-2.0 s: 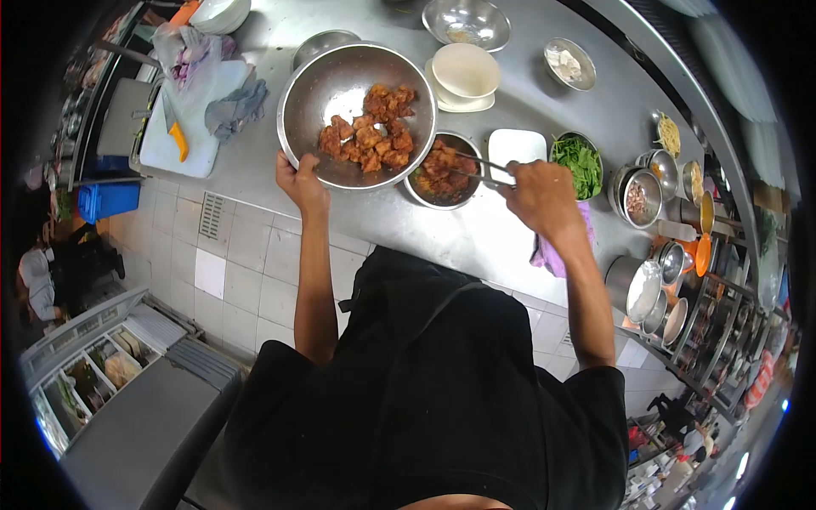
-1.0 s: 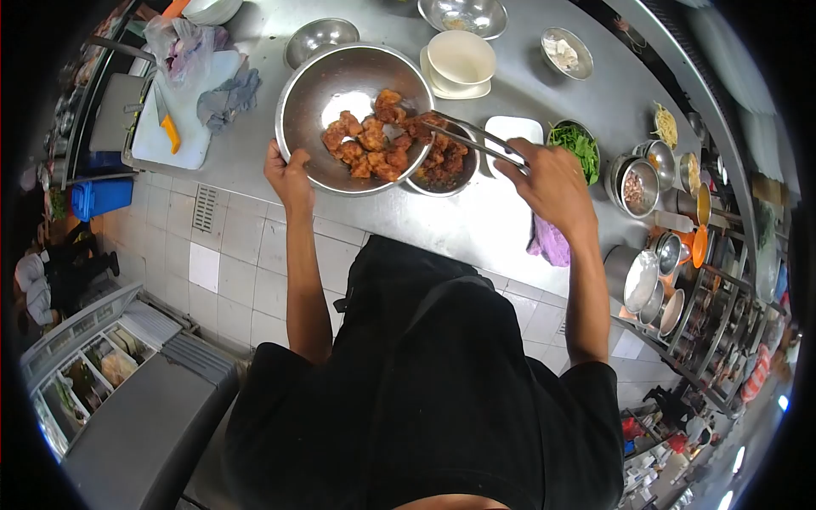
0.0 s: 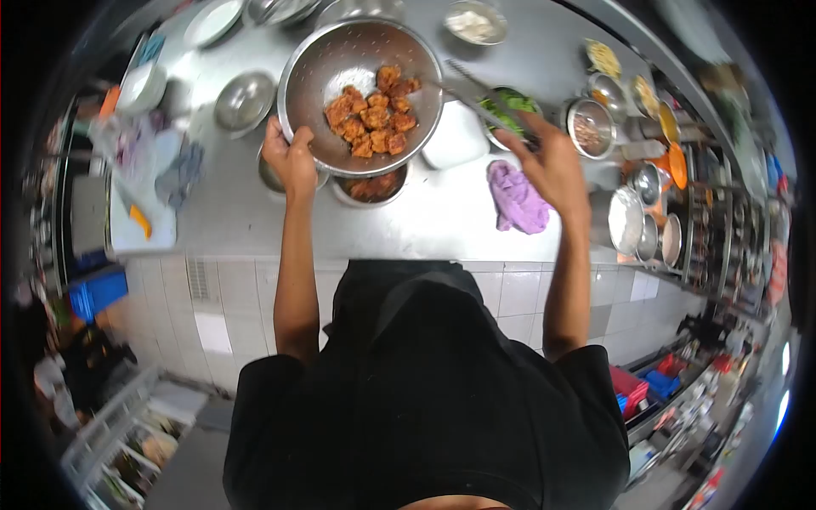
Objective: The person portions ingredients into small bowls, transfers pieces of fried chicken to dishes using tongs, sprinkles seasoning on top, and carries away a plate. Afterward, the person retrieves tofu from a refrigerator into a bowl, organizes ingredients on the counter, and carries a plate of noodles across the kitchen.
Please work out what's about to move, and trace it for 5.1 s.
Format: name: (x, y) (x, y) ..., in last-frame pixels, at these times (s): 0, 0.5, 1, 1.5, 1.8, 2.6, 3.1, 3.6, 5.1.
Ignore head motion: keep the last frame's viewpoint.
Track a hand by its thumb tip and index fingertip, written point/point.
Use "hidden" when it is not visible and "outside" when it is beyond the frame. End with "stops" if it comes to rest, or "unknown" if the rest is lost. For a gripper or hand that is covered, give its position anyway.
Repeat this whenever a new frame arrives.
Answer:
large steel colander: (361, 97) (434, 92) (434, 96) (436, 95) (444, 97) (470, 100) (468, 76) (361, 41) (364, 19)
metal tongs: (482, 102) (491, 111) (491, 115) (491, 117) (492, 116) (506, 127) (509, 150) (480, 131) hidden
batch of fried chicken pieces: (372, 117) (406, 112) (399, 114) (396, 112) (400, 113) (430, 120) (455, 128) (444, 136) (444, 136)
left hand: (302, 131)/(290, 118) (374, 102)/(369, 85) (377, 101)/(375, 86) (378, 102)/(377, 86) (387, 101)/(385, 88) (423, 99)/(420, 94) (431, 94)/(424, 96) (308, 76)/(300, 78) (359, 161)/(348, 142)
right hand: (503, 133)/(520, 119) (496, 133)/(507, 130) (496, 135)/(505, 132) (497, 139)/(504, 139) (498, 139)/(505, 136) (511, 148)/(518, 142) (520, 159)/(524, 155) (499, 143)/(506, 137) (390, 166)/(393, 153)

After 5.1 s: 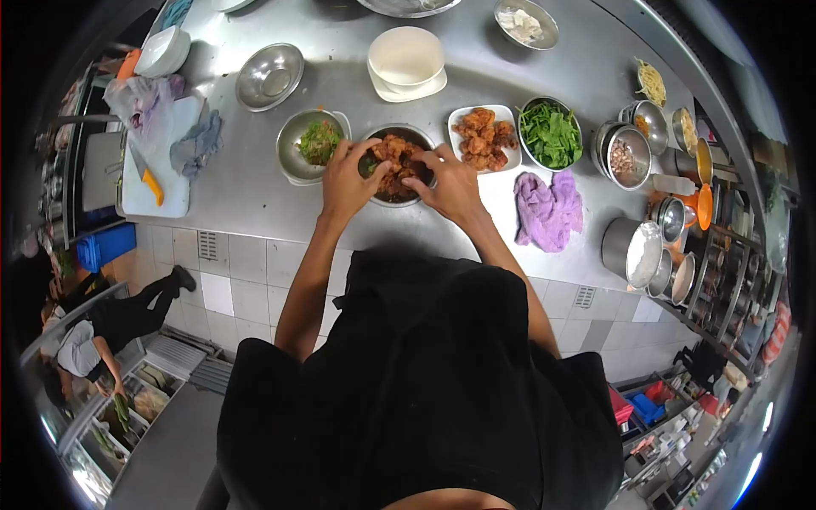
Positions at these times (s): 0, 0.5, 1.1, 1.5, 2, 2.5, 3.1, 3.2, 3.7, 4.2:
left hand: (386, 160)/(377, 139) (360, 177)/(342, 158) (371, 171)/(347, 151) (360, 153)/(347, 147) (346, 153)/(352, 147) (363, 160)/(358, 152) (399, 187)/(388, 160) (396, 180)/(386, 157) (375, 170)/(366, 153) (361, 169)/(345, 139)
right hand: (418, 172)/(423, 158) (515, 163)/(524, 161) (446, 185)/(458, 170) (428, 155)/(444, 144) (380, 162)/(389, 116) (408, 131)/(410, 107) (418, 173)/(427, 157) (414, 168)/(421, 160) (412, 160)/(413, 162) (445, 171)/(455, 169)

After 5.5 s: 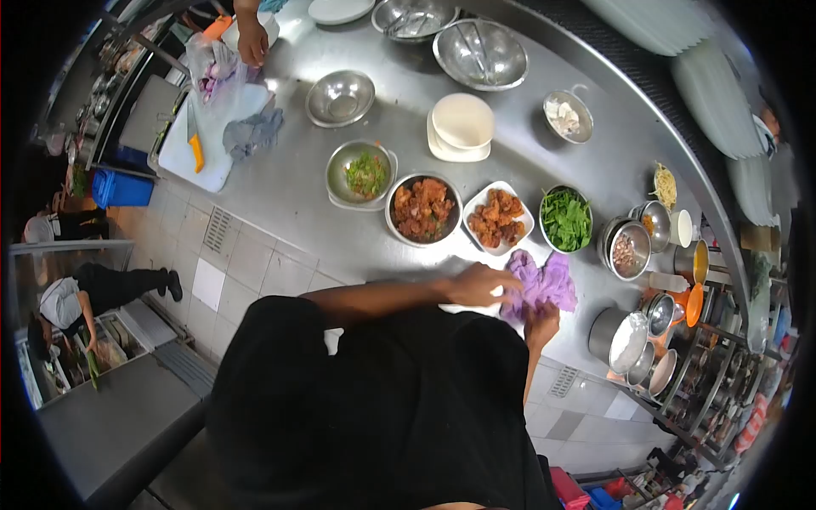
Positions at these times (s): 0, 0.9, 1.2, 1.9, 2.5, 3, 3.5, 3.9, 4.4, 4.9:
round bowl of food topped with chicken: (423, 209) (423, 209) (423, 209) (377, 103) (336, 46) stops
brown seasoning shaker jar: hidden hidden hidden hidden hidden (756, 242) (765, 240) (648, 306) (602, 248) (567, 245)
empty small steel bowl: (340, 98) (340, 98) (340, 98) (323, 92) (285, 111) stops
left hand: (506, 292)/(516, 284) (340, 141)/(325, 127) (330, 160)/(322, 151) (303, 106)/(297, 105) (291, 120)/(280, 112) (556, 132)/(558, 121) (469, 223)/(471, 208) (427, 207)/(422, 196) (459, 212)/(454, 196) (439, 224)/(440, 209)
right hand: (531, 301)/(540, 299) (493, 282)/(493, 282) (449, 247)/(456, 236) (390, 117)/(398, 110) (395, 163)/(385, 169) (590, 314)/(590, 307) (752, 236)/(756, 240) (651, 330)/(655, 301) (606, 243)/(605, 239) (574, 236)/(569, 234)

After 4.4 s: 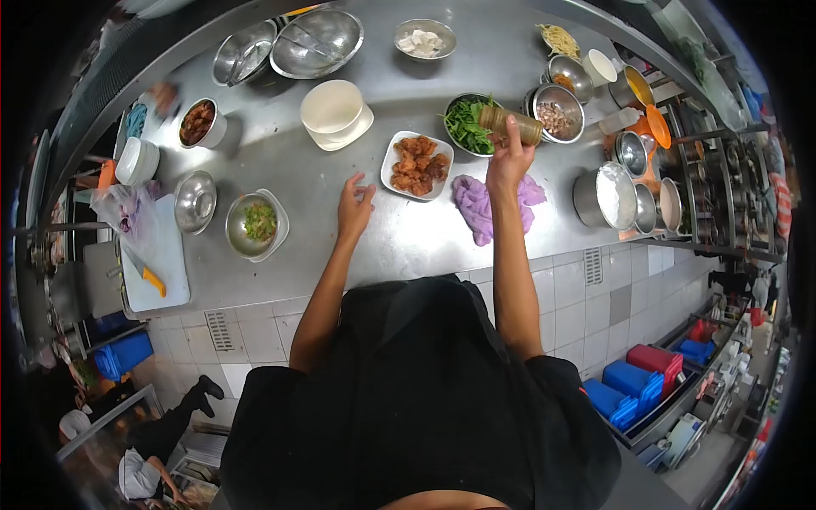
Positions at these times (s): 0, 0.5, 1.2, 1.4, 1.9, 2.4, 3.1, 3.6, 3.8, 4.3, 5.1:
brown seasoning shaker jar: (510, 125) (481, 145) (492, 124) (480, 128) (475, 142) (483, 142) (468, 164) (472, 125) (472, 120) (480, 113) (475, 143)
steel bowl of chopped scallions: (255, 224) (255, 224) (255, 224) (255, 224) (256, 221) (288, 196) (293, 190) stops
left hand: (373, 183)/(363, 173) (364, 205)/(357, 192) (432, 238)/(433, 227) (308, 252)/(309, 251) (253, 241)/(245, 242) (281, 220)/(275, 217) (265, 222)/(264, 217) (264, 221)/(263, 217) unknown
right hand: (513, 119)/(512, 116) (484, 133)/(481, 135) (492, 113)/(499, 111) (479, 118)/(481, 115) (478, 128)/(483, 128) (485, 132)/(487, 134) (475, 152)/(475, 156) (476, 113)/(477, 116) (478, 106)/(478, 113) (484, 101)/(485, 105) (454, 144)/(465, 132)

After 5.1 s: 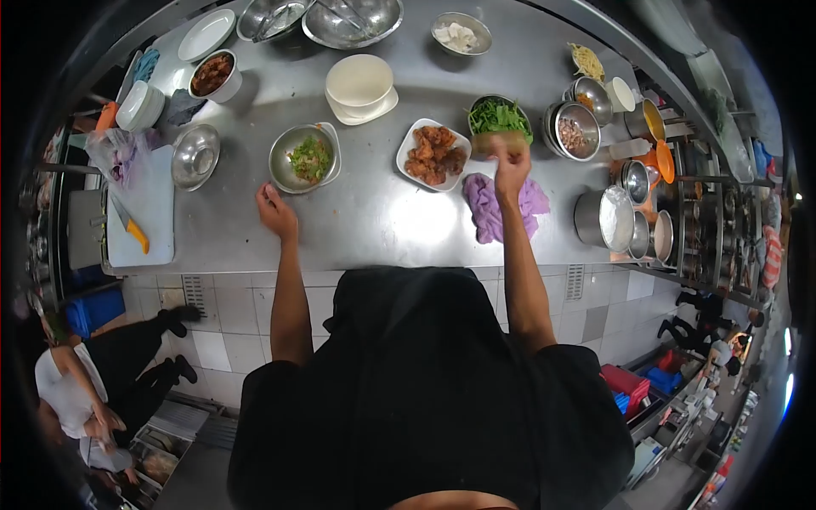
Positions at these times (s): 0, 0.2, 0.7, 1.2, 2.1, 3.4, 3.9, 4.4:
white square plate: (433, 154) (433, 154) (433, 154) (433, 154) (433, 154) (566, 305) (633, 364) (646, 398)
batch of fried chicken pieces: (435, 154) (435, 154) (435, 154) (435, 154) (435, 154) (564, 304) (632, 364) (644, 398)
brown seasoning shaker jar: (500, 144) (501, 136) (489, 118) (483, 124) (730, 88) hidden (730, 121) (730, 121)
left hand: (270, 185)/(269, 183) (269, 183)/(268, 181) (270, 185)/(268, 183) (268, 186)/(266, 183) (384, 173)/(375, 162) (572, 281)/(573, 282) (614, 333)/(602, 331) (639, 350)/(636, 342)
right hand: (480, 140)/(492, 131) (487, 133)/(498, 126) (489, 110)/(497, 109) (468, 121)/(479, 115) (723, 81)/(735, 78) (586, 335)/(589, 317) (630, 383)/(631, 375) (644, 408)/(644, 405)

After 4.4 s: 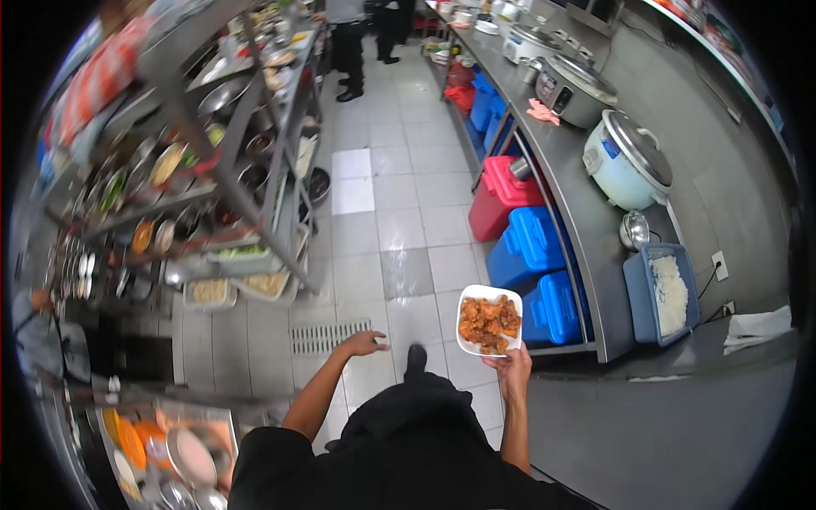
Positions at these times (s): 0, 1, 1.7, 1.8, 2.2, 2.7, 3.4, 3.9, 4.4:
white square plate: (490, 321) (483, 69) hidden hidden hidden hidden hidden hidden hidden
batch of fried chicken pieces: (490, 323) (483, 71) hidden hidden hidden hidden hidden hidden hidden
left hand: (387, 350)/(382, 338) (381, 113)/(380, 116) (426, 147)/(424, 154) (431, 150)/(428, 156) (430, 165)/(429, 175) (430, 225)/(432, 235) (438, 379)/(435, 377) outside outside
right hand: (507, 348)/(505, 332) (489, 75)/(488, 76) (439, 48)/(440, 51) (431, 48)/(432, 52) (376, 133)/(365, 137) (378, 187)/(376, 193) (211, 491)/(209, 497) outside outside

